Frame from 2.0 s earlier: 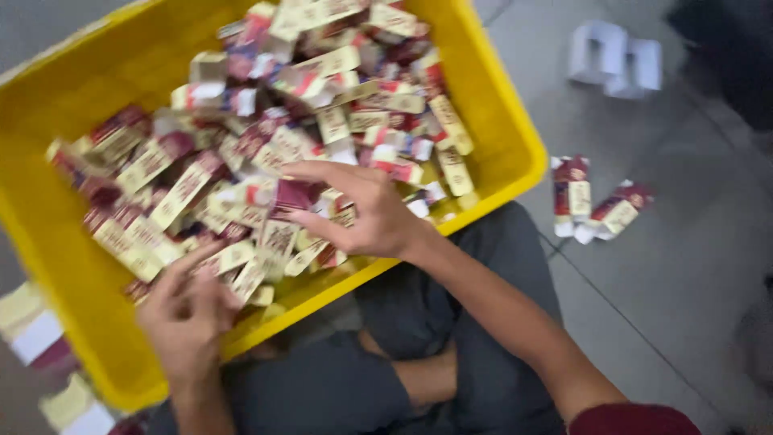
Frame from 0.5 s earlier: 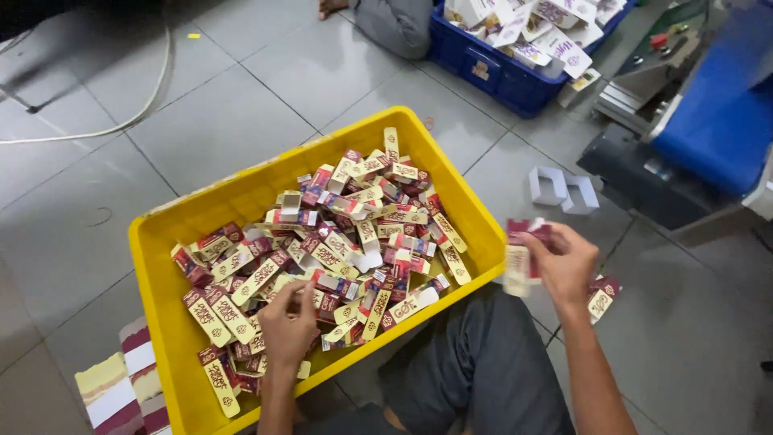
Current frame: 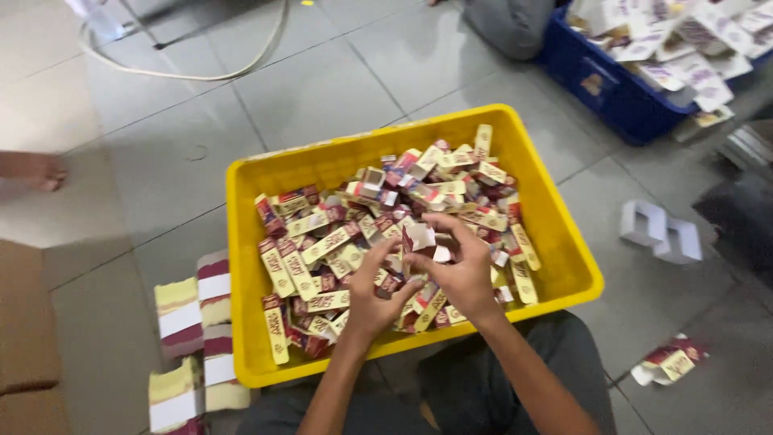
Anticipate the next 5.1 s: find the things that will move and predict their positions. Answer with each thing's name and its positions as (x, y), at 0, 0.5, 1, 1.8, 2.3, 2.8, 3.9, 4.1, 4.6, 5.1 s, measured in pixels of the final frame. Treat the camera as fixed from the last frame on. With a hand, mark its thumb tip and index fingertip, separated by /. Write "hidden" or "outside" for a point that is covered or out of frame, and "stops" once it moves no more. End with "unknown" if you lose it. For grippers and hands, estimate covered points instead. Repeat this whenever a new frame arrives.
small maroon and cream carton: (417, 244) (386, 261) (394, 260) (406, 268) (409, 274) (402, 277) (403, 271) (395, 269) (392, 276) (395, 286)
left hand: (422, 278)/(396, 233) (407, 276)/(382, 244) (403, 276)/(386, 251) (411, 285)/(404, 257) (406, 288)/(405, 271) (410, 289)/(401, 276) (408, 289)/(395, 273) (393, 277)/(385, 268) (395, 289)/(379, 257) (412, 299)/(400, 265)
right hand: (403, 260)/(425, 216) (405, 272)/(408, 240) (408, 273)/(405, 243) (415, 267)/(400, 252) (412, 276)/(401, 258) (418, 271)/(404, 262) (419, 280)/(413, 269) (410, 283)/(408, 278) (414, 276)/(421, 283) (408, 299)/(400, 276)

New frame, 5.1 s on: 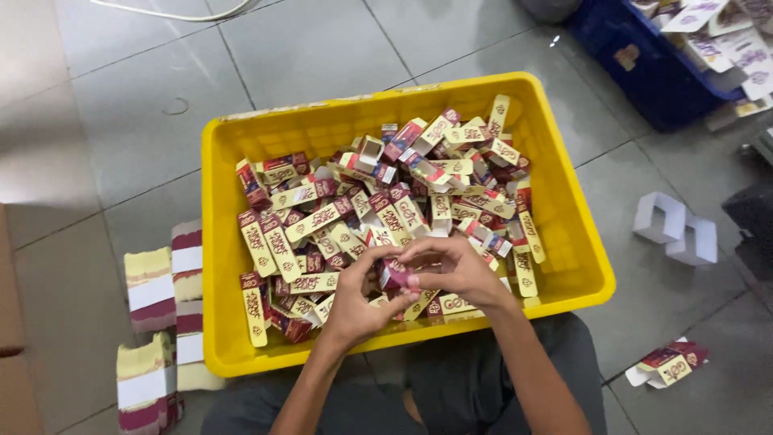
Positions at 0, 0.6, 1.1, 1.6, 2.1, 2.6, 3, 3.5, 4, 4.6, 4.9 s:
small maroon and cream carton: (396, 275) (394, 275) (396, 269) (391, 265) (388, 264) (384, 267) (382, 266) (384, 269) (382, 268) (377, 267) (375, 263)
left hand: (415, 290)/(403, 251) (408, 289)/(406, 255) (396, 289)/(399, 243) (390, 277)/(388, 238) (386, 275)/(382, 242) (390, 275)/(383, 241) (389, 276)/(382, 241) (384, 282)/(385, 246) (388, 281)/(386, 249) (384, 277)/(382, 251) (382, 273)/(377, 249)
right hand: (409, 288)/(403, 262) (405, 286)/(398, 268) (409, 276)/(400, 259) (408, 274)/(402, 256) (401, 266)/(396, 256) (404, 262)/(397, 262) (407, 266)/(403, 258) (404, 277)/(404, 270) (401, 267)/(402, 268) (392, 273)/(391, 268) (388, 269)/(385, 263)

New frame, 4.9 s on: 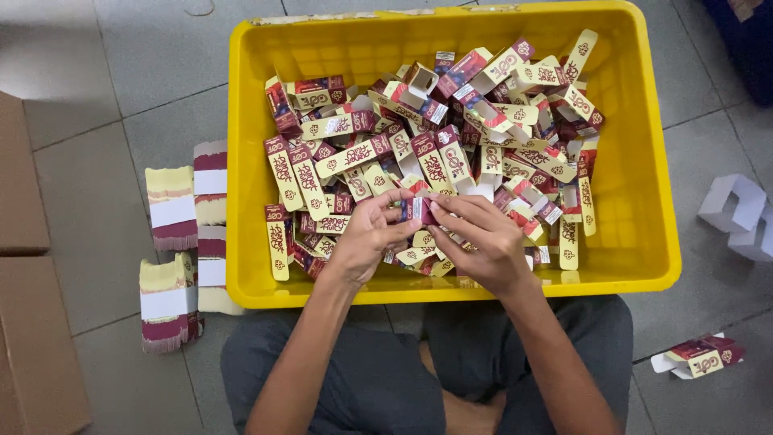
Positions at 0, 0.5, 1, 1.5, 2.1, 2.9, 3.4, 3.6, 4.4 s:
small maroon and cream carton: (417, 210) (422, 210) (426, 209) (422, 212) (501, 160) stops
small maroon and cream carton: (699, 356) (699, 356) (699, 356) (699, 356) (699, 356) (722, 263) (505, 164) (483, 155) (485, 171)
left hand: (420, 222)/(417, 193) (425, 223)/(419, 192) (423, 222)/(421, 187) (421, 229)/(416, 170) (369, 185)/(367, 173) (440, 216)/(446, 190) (499, 192)/(508, 143) (480, 182)/(484, 134) (490, 187)/(481, 150)
right hand: (431, 219)/(429, 212) (435, 222)/(434, 210) (437, 221)/(435, 211) (431, 226)/(431, 220) (672, 215)/(695, 199) (698, 293)/(768, 270) (502, 196)/(531, 151) (494, 184)/(509, 148) (486, 187)/(499, 154)

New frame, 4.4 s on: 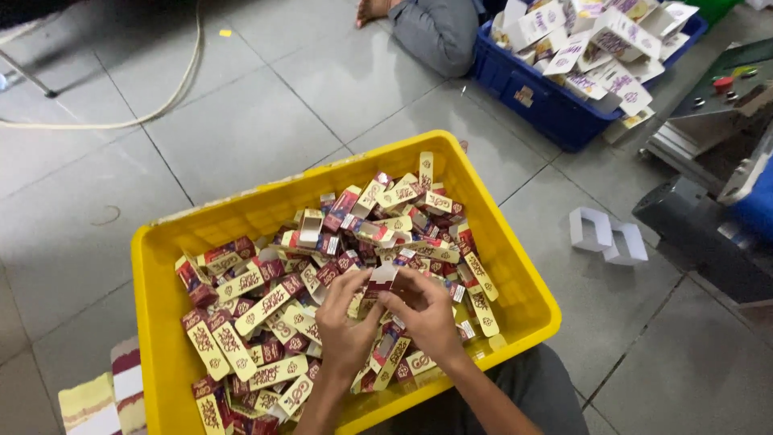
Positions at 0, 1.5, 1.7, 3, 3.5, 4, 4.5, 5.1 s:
small maroon and cream carton: (380, 285) (393, 304) (398, 305) (384, 304) (386, 300) (380, 311) (381, 307) (386, 304)
left hand: (388, 297)/(370, 271) (404, 310)/(391, 300) (402, 312)/(393, 301) (388, 319)/(368, 267) (390, 318)/(375, 270) (386, 329)/(382, 280) (383, 318)/(379, 287) (393, 315)/(381, 277)
right hand: (382, 300)/(386, 269) (410, 298)/(387, 285) (406, 303)/(392, 291) (396, 313)/(384, 316) (403, 308)/(401, 302) (396, 313)/(391, 302) (400, 306)/(393, 299) (407, 292)/(399, 287)

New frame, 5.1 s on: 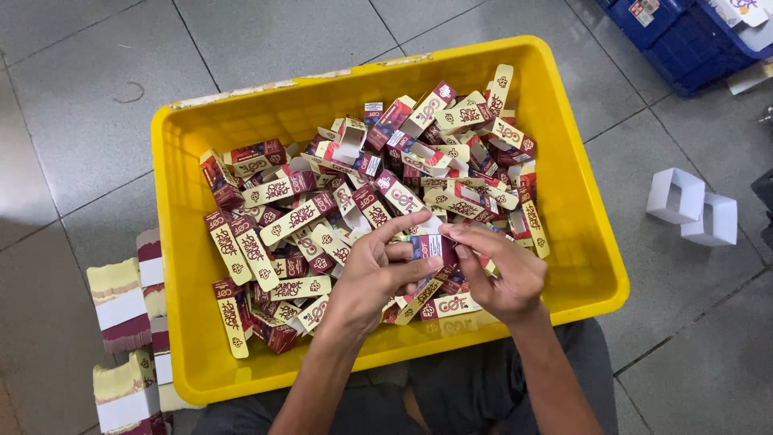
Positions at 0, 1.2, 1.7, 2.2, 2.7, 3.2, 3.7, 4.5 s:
small maroon and cream carton: (430, 249) (432, 250) (426, 248) (423, 245) (428, 245) (429, 247) (420, 249) (411, 269)
left hand: (437, 264)/(427, 216) (442, 263)/(432, 219) (439, 259)/(427, 218) (438, 254)/(424, 217) (438, 258)/(431, 216) (438, 262)/(435, 214) (430, 265)/(427, 211) (319, 300)/(307, 274)
right hand: (459, 241)/(451, 234) (457, 244)/(459, 245) (450, 256)/(452, 246) (446, 251)/(445, 242) (443, 255)/(445, 243) (440, 255)/(447, 247) (437, 259)/(441, 255) (498, 245)/(537, 206)

